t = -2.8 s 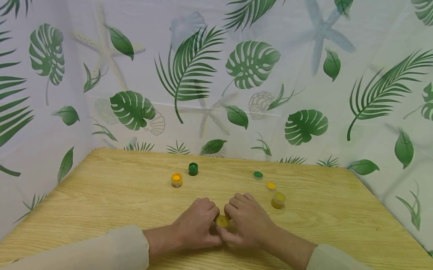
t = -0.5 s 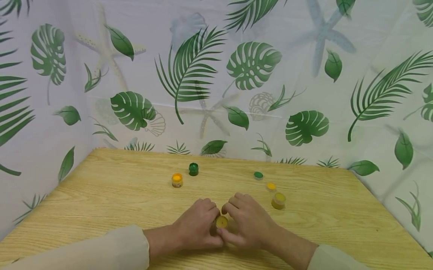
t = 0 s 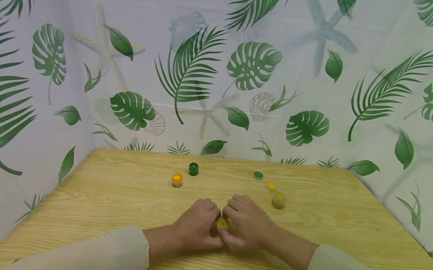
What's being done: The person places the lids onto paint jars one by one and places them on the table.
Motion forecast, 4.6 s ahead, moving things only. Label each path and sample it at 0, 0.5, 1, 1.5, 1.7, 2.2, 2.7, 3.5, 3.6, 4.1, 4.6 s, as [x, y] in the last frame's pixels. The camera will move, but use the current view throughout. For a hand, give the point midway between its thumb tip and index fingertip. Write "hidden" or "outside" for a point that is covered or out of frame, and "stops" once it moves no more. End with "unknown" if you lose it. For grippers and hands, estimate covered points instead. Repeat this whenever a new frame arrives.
mustard-yellow paint jar with lid: [223, 224] [224, 224] [223, 225] [223, 226] [222, 226] [221, 224] [227, 220] [257, 209] [259, 207] [275, 201] [291, 195]
left hand: [225, 223] [226, 224] [227, 226] [226, 226] [225, 227] [222, 225] [212, 216] [186, 202] [183, 200] [179, 189] [181, 184]
right hand: [230, 218] [232, 220] [228, 220] [229, 221] [230, 222] [230, 221] [236, 217] [260, 206] [263, 205] [276, 200] [290, 194]

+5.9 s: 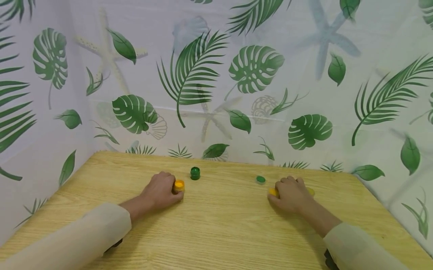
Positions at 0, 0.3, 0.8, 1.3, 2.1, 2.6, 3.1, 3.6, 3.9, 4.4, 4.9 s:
orange-yellow paint jar: [179, 187] [181, 196] [190, 208] [214, 223] [222, 225] [223, 224] [226, 224] [225, 226] stops
orange-yellow jar lid: [273, 193] [272, 198] [256, 212] [242, 218] [231, 220] [227, 220] [228, 222] [226, 224] stops
left hand: [187, 187] [190, 194] [198, 207] [220, 220] [227, 222] [228, 221] [229, 222] [229, 223] stops
right hand: [275, 190] [273, 195] [259, 208] [246, 213] [236, 214] [233, 213] [233, 215] [232, 218] stops

